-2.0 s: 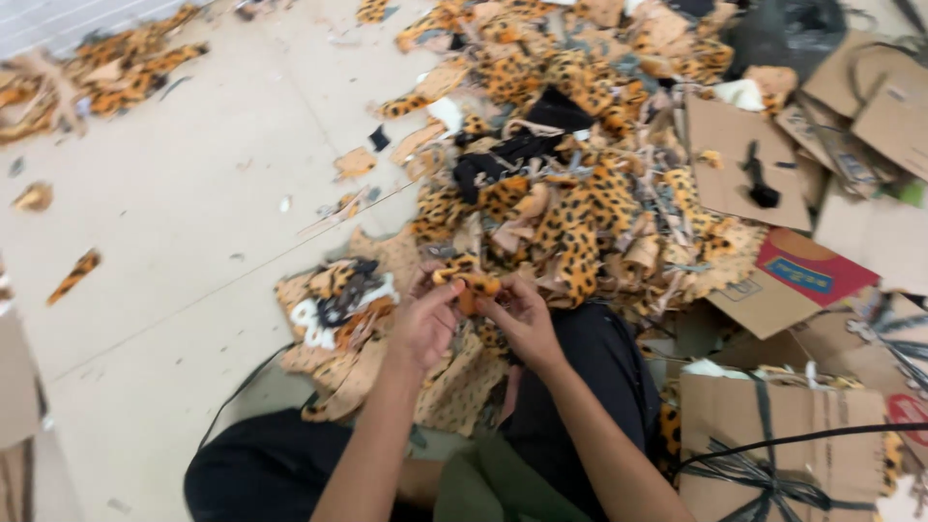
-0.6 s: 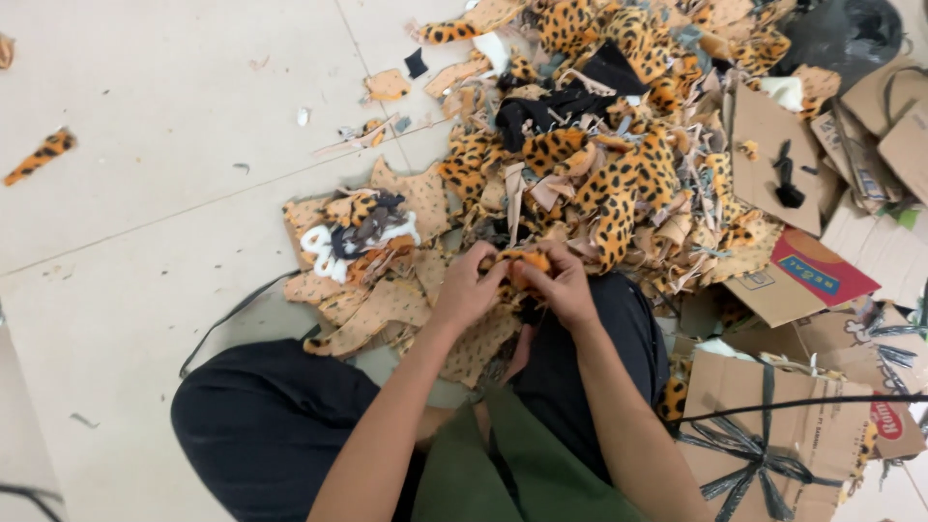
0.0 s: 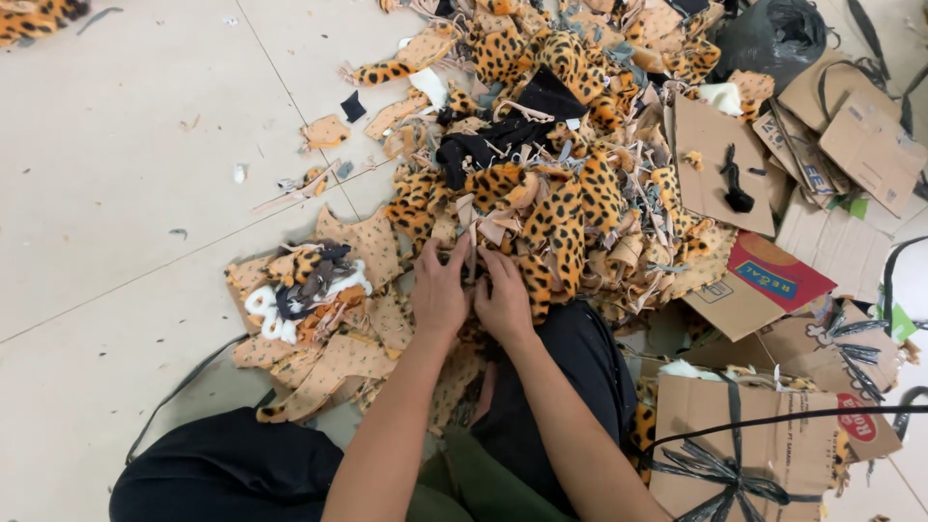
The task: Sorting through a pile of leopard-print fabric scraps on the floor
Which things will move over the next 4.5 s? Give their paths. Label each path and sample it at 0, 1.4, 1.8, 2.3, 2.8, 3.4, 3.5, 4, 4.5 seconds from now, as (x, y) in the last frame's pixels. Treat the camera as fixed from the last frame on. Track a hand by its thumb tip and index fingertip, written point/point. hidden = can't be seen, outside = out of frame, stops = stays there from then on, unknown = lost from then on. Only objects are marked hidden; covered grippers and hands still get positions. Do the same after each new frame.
bunch of pale pink and leopard-print scraps: (490, 225) (520, 214) (495, 228) (496, 266) (493, 257) (499, 265) (498, 266) (485, 289) (448, 277)
left hand: (455, 276)/(464, 241) (529, 247)/(497, 212) (493, 246)/(478, 229) (464, 294)/(450, 284) (446, 284)/(446, 276) (483, 259)/(474, 257) (477, 262)/(466, 260) (502, 276)/(486, 283) (437, 268)/(444, 249)
right hand: (485, 279)/(479, 248) (533, 263)/(541, 218) (523, 264)/(542, 220) (555, 242)/(542, 249) (553, 231)/(515, 236) (566, 225)/(568, 244) (597, 212)/(592, 229) (561, 234)/(564, 222) (440, 323)/(446, 237)

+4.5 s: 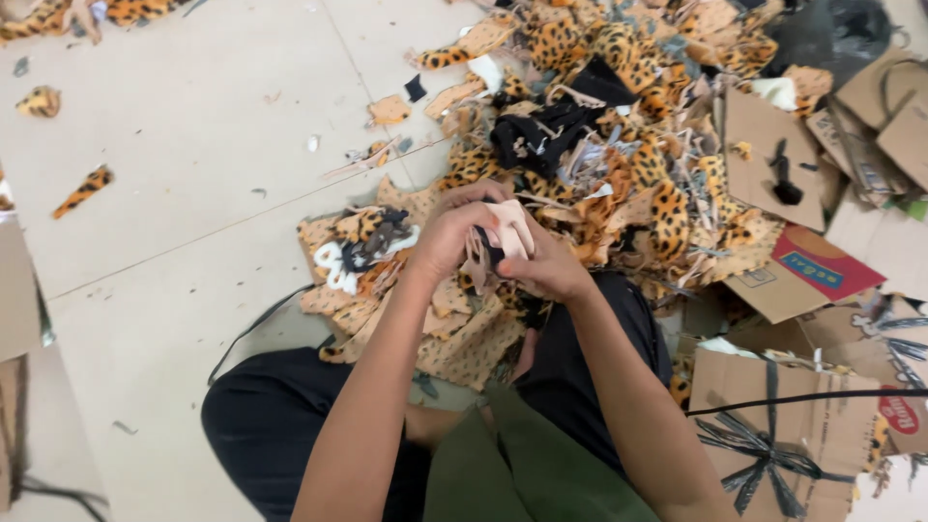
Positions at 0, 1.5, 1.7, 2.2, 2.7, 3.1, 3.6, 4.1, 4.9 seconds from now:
bunch of pale pink and leopard-print scraps: (502, 235) (372, 299) (367, 300) (367, 299) (370, 300) (372, 299) (375, 299) (392, 290) (392, 290)
left hand: (495, 223)/(501, 206) (365, 298)/(356, 293) (344, 299)/(335, 289) (350, 288)/(355, 279) (370, 298)/(365, 293) (374, 296)/(367, 291) (370, 296)/(370, 291) (454, 270)/(457, 263) (559, 234)/(552, 198)
right hand: (493, 274)/(501, 201) (362, 319)/(352, 282) (364, 314)/(350, 287) (368, 313)/(354, 283) (379, 306)/(363, 275) (376, 306)/(367, 275) (376, 308)/(368, 277) (515, 226)/(515, 208) (586, 229)/(588, 207)

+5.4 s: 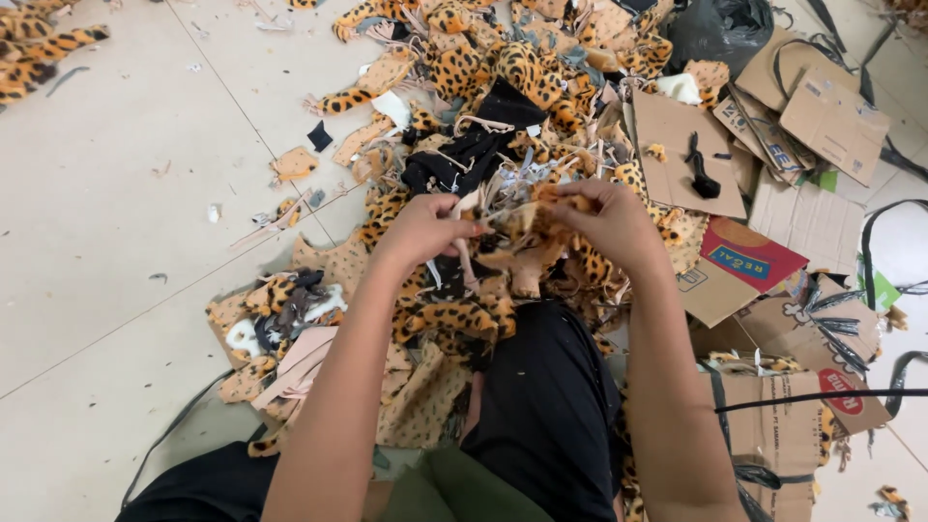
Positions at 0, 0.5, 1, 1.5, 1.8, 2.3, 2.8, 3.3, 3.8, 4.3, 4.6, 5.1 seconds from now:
bunch of orange fabric trimmings: (515, 225) (486, 210) (351, 276) (337, 289) (333, 292) stops
left hand: (475, 233)/(471, 229) (506, 235)/(501, 192) (349, 289)/(354, 257) (346, 292)/(324, 275) (318, 284)/(320, 266) (323, 309)/(327, 283) (326, 313)/(317, 286) (285, 276)/(297, 267) (295, 311)/(288, 284) (310, 375)/(282, 324) (299, 386)/(269, 348) (321, 385)/(280, 347)
right hand: (545, 216)/(548, 194) (478, 215)/(483, 178) (346, 332)/(344, 275) (351, 335)/(353, 291) (353, 360)/(342, 311) (330, 343)/(332, 299) (325, 336)/(316, 296) (304, 332)/(300, 288) (308, 338)/(298, 300) (305, 352)/(293, 313) (313, 362)/(299, 322) (319, 361)/(307, 324)

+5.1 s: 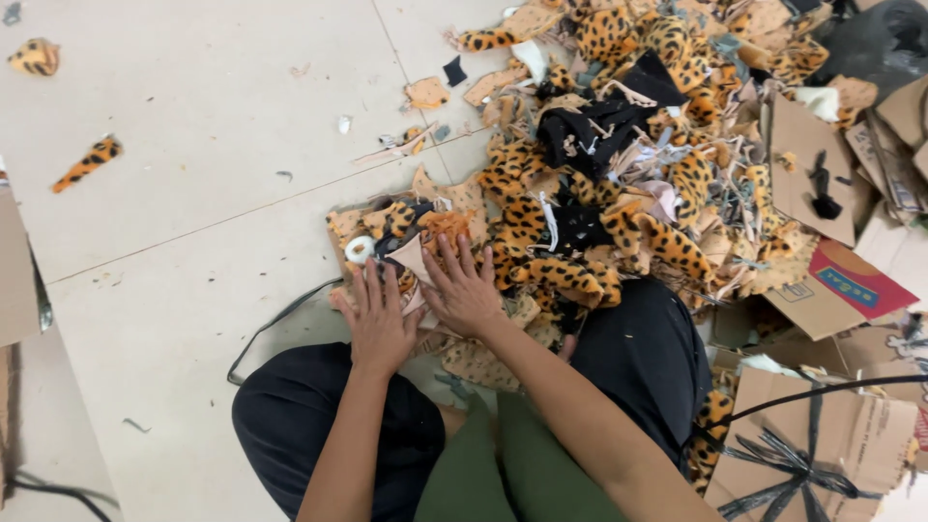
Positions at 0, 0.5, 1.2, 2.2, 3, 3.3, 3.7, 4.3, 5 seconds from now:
large leopard-print piece with tan backing: (481, 358) (498, 353) (448, 334) (416, 266) (428, 296) (405, 295) (416, 255) (382, 180) (379, 233)
left hand: (421, 309)/(391, 266) (470, 361)/(458, 347) (390, 323)/(381, 326) (403, 282)/(394, 280) (410, 296)/(408, 295) (395, 288)/(396, 278) (383, 250)/(375, 244) (363, 191)/(356, 174) (349, 253)/(326, 263)
right hand: (421, 288)/(419, 249) (508, 330)/(512, 306) (434, 290)/(433, 250) (417, 269)/(428, 259) (431, 251)/(419, 249) (401, 282)/(406, 282) (431, 252)/(443, 231) (449, 137)/(439, 158) (421, 238)/(422, 219)

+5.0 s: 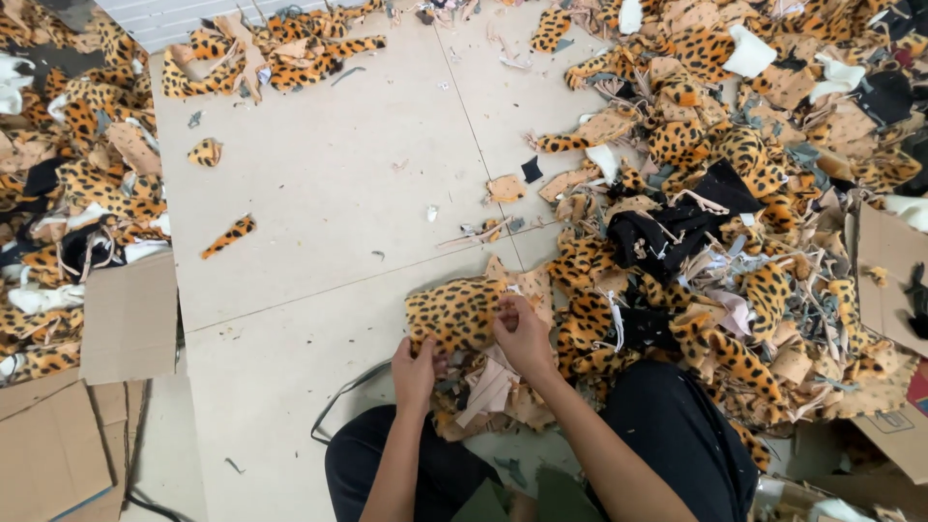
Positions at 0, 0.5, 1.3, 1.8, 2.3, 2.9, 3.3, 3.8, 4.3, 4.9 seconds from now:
large leopard-print piece with tan backing: (455, 312) (451, 286) stops
bundle of black and leopard-print scraps: (673, 232) (673, 232) (673, 232) (673, 232) (699, 221) (735, 202) (732, 159) (708, 147) (693, 143) (816, 167)
left hand: (432, 335)/(408, 338) (508, 408)/(473, 342) (498, 379)/(475, 324) (490, 349)/(474, 348) (682, 249)/(644, 197) (734, 200)/(703, 163) (727, 148)/(701, 112) (686, 129)/(682, 142) (726, 125)/(666, 127) (859, 113)/(758, 134)
right hand: (496, 324)/(498, 307) (486, 414)/(494, 321) (479, 378)/(487, 311) (537, 370)/(518, 328) (756, 239)/(800, 217) (771, 214)/(787, 185) (773, 174)/(839, 143) (721, 124)/(727, 141) (701, 162)/(723, 151) (896, 159)/(919, 115)

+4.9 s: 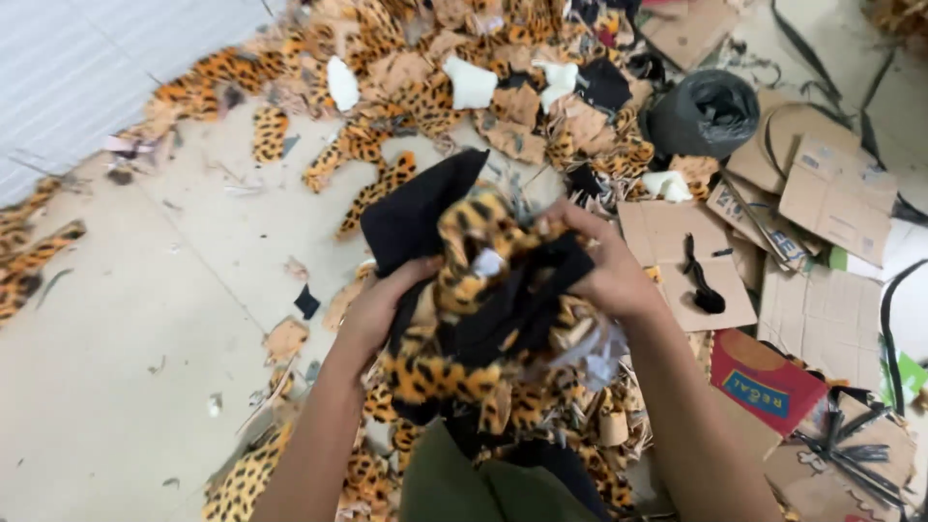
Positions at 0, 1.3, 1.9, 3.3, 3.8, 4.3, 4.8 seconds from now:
bundle of black and leopard-print scraps: (486, 290) (473, 459) (474, 461) (473, 471) stops
left hand: (467, 262)/(431, 261) outside outside outside outside outside outside
right hand: (533, 279)/(538, 219) (527, 421)/(502, 385) (500, 502)/(494, 424) outside outside outside outside

